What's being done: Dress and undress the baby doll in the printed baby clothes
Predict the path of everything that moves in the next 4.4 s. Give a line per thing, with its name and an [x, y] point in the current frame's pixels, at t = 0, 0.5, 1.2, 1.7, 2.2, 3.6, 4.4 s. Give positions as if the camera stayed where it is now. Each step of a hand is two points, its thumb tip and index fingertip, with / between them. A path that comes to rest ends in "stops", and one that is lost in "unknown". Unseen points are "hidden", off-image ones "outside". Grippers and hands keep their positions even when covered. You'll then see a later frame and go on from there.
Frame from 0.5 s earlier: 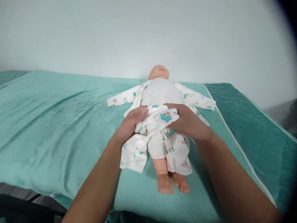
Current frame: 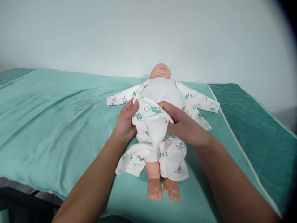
white printed baby pants: [155, 135] [148, 137] [156, 131] [160, 133] [156, 134] [172, 183] [159, 180]
baby doll: [161, 99] [161, 99] [161, 99] [161, 99] [161, 99] [167, 108] [167, 106]
left hand: [142, 102]/[145, 104] [145, 100]/[142, 107] [153, 114]/[152, 102] [159, 128]/[158, 106] [149, 119]/[151, 110] [175, 218]/[158, 199] [153, 196]/[141, 193]
right hand: [153, 129]/[153, 117] [144, 155]/[139, 124] [156, 111]/[150, 106] [158, 113]/[155, 108] [153, 142]/[152, 135] [165, 163]/[156, 156] [159, 168]/[158, 157]

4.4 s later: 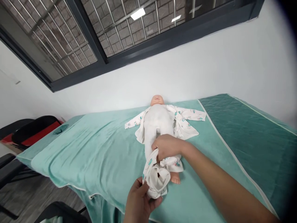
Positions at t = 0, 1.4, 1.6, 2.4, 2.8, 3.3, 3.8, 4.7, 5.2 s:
white printed baby pants: [159, 171] [153, 151] [156, 152] [157, 143] [155, 139] [156, 139] [158, 141] [162, 146] [162, 146]
baby doll: [159, 122] [153, 112] stops
white printed baby shirt: [140, 121] [140, 121] [140, 121] [140, 121] [140, 121] [140, 121] [140, 121] [142, 114] [137, 123]
left hand: [154, 179]/[149, 181] [140, 137]/[142, 136] [142, 141]/[144, 140] [160, 129]/[160, 127] [155, 126]/[155, 125] [144, 121]/[143, 123] [141, 120]/[139, 120] [141, 118]/[141, 117] [133, 115]/[132, 120]
right hand: [158, 162]/[158, 156] [154, 145]/[153, 145] [152, 141]/[154, 139] [166, 115]/[169, 117] [162, 118]/[165, 122] [166, 119]/[173, 125] [168, 116]/[171, 114] [171, 120]/[171, 121] [170, 120]/[171, 121]

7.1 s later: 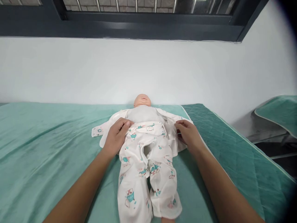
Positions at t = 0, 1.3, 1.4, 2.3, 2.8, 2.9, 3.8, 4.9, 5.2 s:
white printed baby shirt: [115, 121] [109, 124] stops
left hand: [130, 122]/[134, 126] [138, 130]/[138, 129] [137, 126]/[137, 126] [124, 119]/[122, 121] [128, 126]/[127, 128] [128, 126]/[128, 127] unknown
right hand: [177, 125]/[176, 125] [155, 131]/[158, 125] [153, 131]/[158, 127] [155, 113]/[158, 123] [158, 126]/[158, 125] [159, 128]/[158, 125] [159, 129]/[157, 125] [157, 129]/[160, 133] [158, 133]/[163, 138]

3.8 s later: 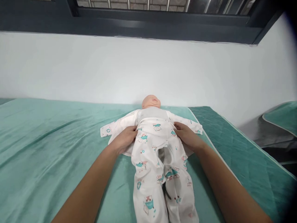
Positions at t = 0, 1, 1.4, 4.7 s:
right hand: [170, 132]/[168, 128] [168, 132]/[171, 136] [170, 137]/[174, 141] unknown

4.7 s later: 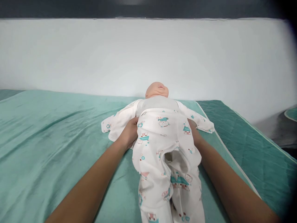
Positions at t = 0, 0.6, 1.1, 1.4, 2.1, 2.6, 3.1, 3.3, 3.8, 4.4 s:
white printed baby pants: [168, 162] [167, 162] [166, 160] [167, 161] [168, 162] [167, 164] [166, 165] [167, 162] [167, 156] [168, 153]
left hand: [150, 123]/[152, 123] [147, 122]/[147, 122] [143, 120]/[146, 115] [143, 119]/[146, 114] [142, 118]/[143, 113] [148, 116]/[151, 115] [151, 116]/[148, 118] [149, 110]/[146, 113] [149, 107]/[146, 108] [148, 103]/[145, 104]

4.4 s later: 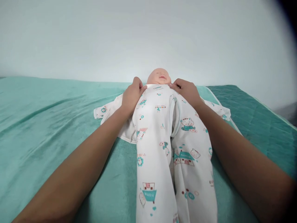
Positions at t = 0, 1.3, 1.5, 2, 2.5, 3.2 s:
white printed baby pants: [171, 146] [171, 153] [172, 161] [180, 206] [185, 207] [194, 212]
left hand: [147, 87]/[143, 88] [137, 140]/[138, 116] [134, 136]/[139, 124] [134, 134]/[137, 130] [135, 135]/[137, 131] [134, 132]/[136, 130]
right hand: [168, 83]/[175, 91] outside outside unknown

